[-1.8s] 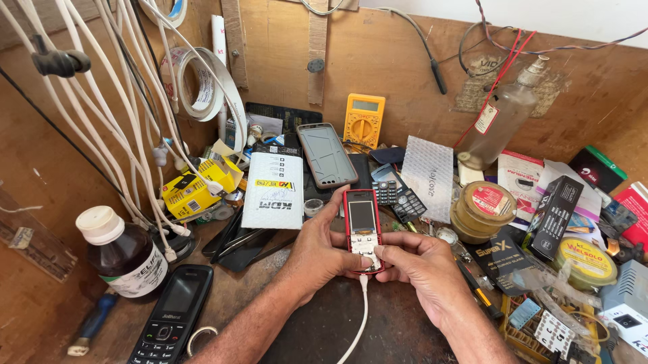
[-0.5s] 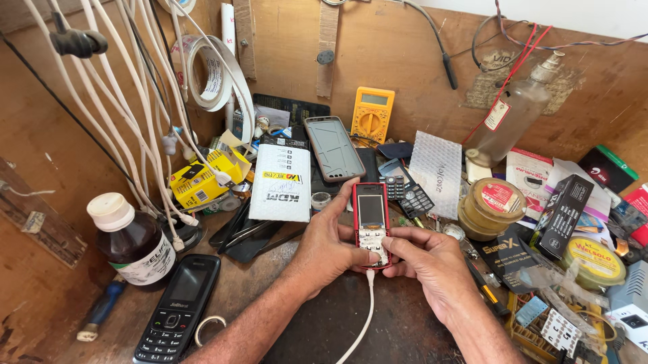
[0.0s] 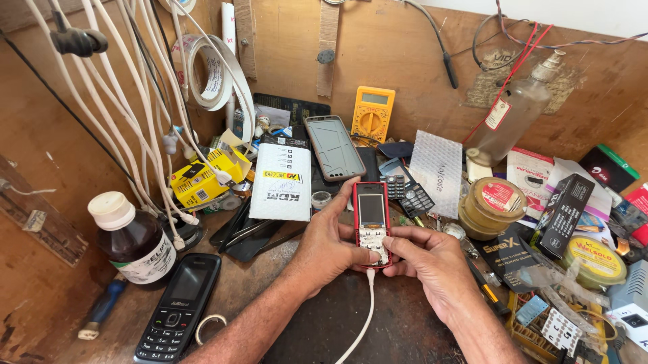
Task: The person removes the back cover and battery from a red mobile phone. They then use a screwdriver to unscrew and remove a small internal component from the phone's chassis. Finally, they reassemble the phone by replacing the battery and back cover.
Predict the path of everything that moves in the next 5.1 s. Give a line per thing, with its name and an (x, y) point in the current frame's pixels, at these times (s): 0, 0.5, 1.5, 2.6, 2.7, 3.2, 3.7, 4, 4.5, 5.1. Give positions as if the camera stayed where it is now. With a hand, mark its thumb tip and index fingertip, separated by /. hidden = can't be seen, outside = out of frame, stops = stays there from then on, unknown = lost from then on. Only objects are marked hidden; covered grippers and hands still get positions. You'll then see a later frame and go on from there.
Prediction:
left hand: (375, 259)/(353, 176) (375, 259)/(353, 177) (372, 251)/(347, 191) (376, 246)/(379, 215) (375, 246)/(379, 215) (376, 246)/(379, 218) (374, 245)/(376, 221) (374, 245)/(378, 223) (373, 254)/(377, 219) (373, 255)/(377, 223)

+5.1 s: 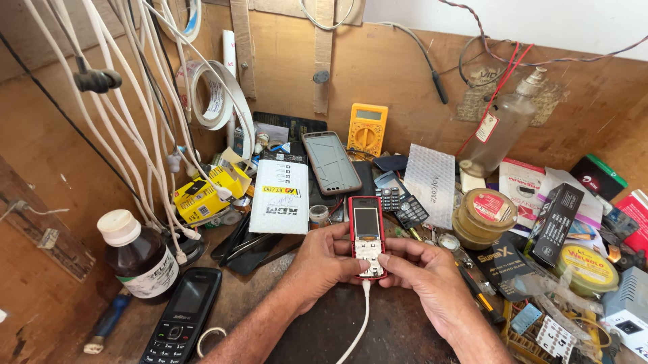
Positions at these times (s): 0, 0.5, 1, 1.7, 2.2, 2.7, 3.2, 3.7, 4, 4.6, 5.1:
red mobile phone: (367, 237) (366, 233) (366, 233) (368, 233) (362, 229) (369, 204) (358, 189) (323, 221) (334, 240) (353, 242) (341, 236)
white charging cable: (364, 324) (364, 324) (364, 324) (364, 324) (364, 324) (364, 318) (364, 314) (331, 314) (325, 318) (313, 329) (301, 339)
left hand: (368, 265)/(372, 234) (368, 260)/(372, 229) (368, 260)/(367, 224) (369, 268)/(352, 191) (366, 260)/(339, 189) (376, 233)/(347, 166) (364, 214)/(335, 136) (333, 247)/(294, 181) (365, 272)/(323, 205) (367, 270)/(341, 219) (335, 222)/(352, 219)
right hand: (384, 258)/(375, 248) (383, 255)/(374, 244) (382, 254)/(375, 242) (386, 257)/(377, 246) (404, 237)/(389, 248) (378, 252)/(370, 275) (385, 252)/(373, 269) (355, 241)/(353, 246) (337, 230)/(337, 227) (369, 203)/(362, 208) (380, 224)/(372, 223)

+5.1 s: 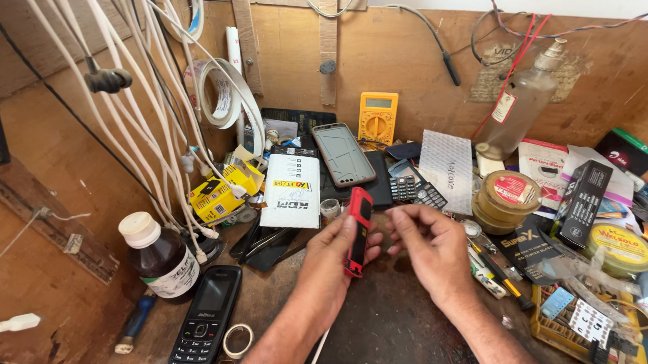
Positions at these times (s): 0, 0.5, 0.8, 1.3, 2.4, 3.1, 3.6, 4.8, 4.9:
red mobile phone: (357, 232) (360, 230) (362, 233) stops
black phone battery: (359, 242) (358, 242) (362, 246) (411, 211) (427, 224) (435, 214) (421, 213) (423, 197) (420, 188)
right hand: (398, 217)/(389, 216) (375, 226)/(373, 224) (380, 213)/(378, 222) (430, 201)/(419, 197) (429, 218)/(412, 204) (433, 220)/(417, 201) (435, 208)/(419, 198) (432, 206)/(435, 191) (425, 195)/(431, 180)

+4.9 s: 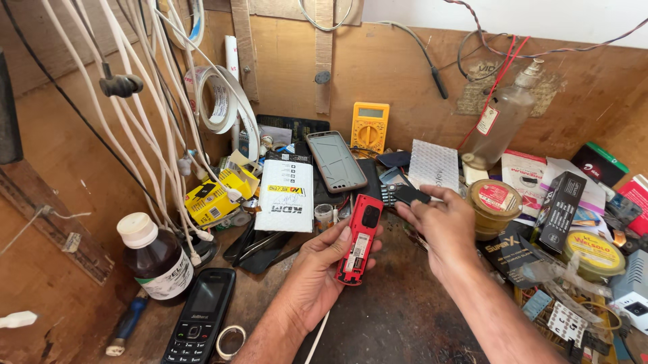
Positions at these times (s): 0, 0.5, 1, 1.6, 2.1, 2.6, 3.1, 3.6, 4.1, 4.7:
red mobile phone: (359, 241) (360, 239) (364, 240) (393, 249) stops
left hand: (347, 229)/(364, 214) (349, 228)/(367, 217) (352, 230)/(368, 224) (388, 238)/(399, 229) (389, 237)/(402, 229) (385, 237)/(400, 230) (384, 236)/(400, 230) (382, 233)/(400, 226) (382, 231)/(404, 233) (384, 231)/(404, 235)
right hand: (416, 202)/(421, 188) (400, 201)/(413, 192) (468, 238)/(477, 229) (643, 316)/outside (647, 316)/outside outside outside outside outside outside/(572, 358)

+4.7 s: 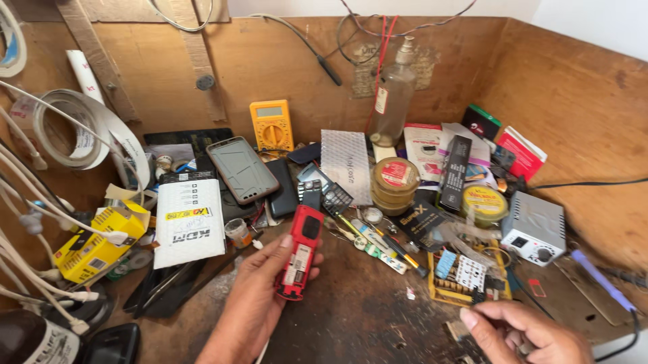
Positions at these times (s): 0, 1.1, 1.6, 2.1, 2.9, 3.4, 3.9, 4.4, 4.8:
red mobile phone: (301, 253) (317, 253) (310, 254) (311, 253) (311, 253) (310, 252) (306, 255) stops
white charging cable: (262, 352) (262, 352) (262, 352) (262, 352) (262, 352) (262, 352) (254, 325) (261, 305) (266, 293)
purple-handled soldering iron: (595, 274) hidden hidden hidden (376, 232) (350, 220) (332, 209) (338, 209) (395, 253)
left hand: (286, 239)/(311, 236) (313, 254)/(299, 236) (294, 250)/(288, 235) (287, 226)/(284, 225) (288, 243)/(282, 238) (303, 265)/(299, 253) (284, 238)/(280, 224) (287, 241)/(285, 240) (331, 279)/(326, 275)

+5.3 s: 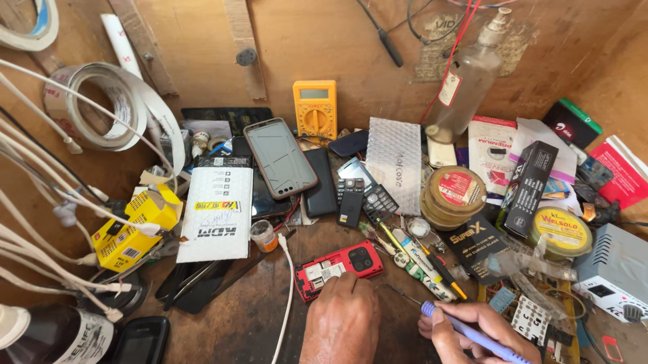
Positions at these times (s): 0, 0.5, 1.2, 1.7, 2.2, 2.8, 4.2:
purple-handled soldering iron: (461, 327) (457, 326) (455, 326) (453, 327) (449, 331) stops
right hand: (433, 310)/(441, 308) (430, 309)/(434, 306) (430, 310)/(433, 307) (429, 312)/(433, 306) (426, 316)/(432, 307) stops

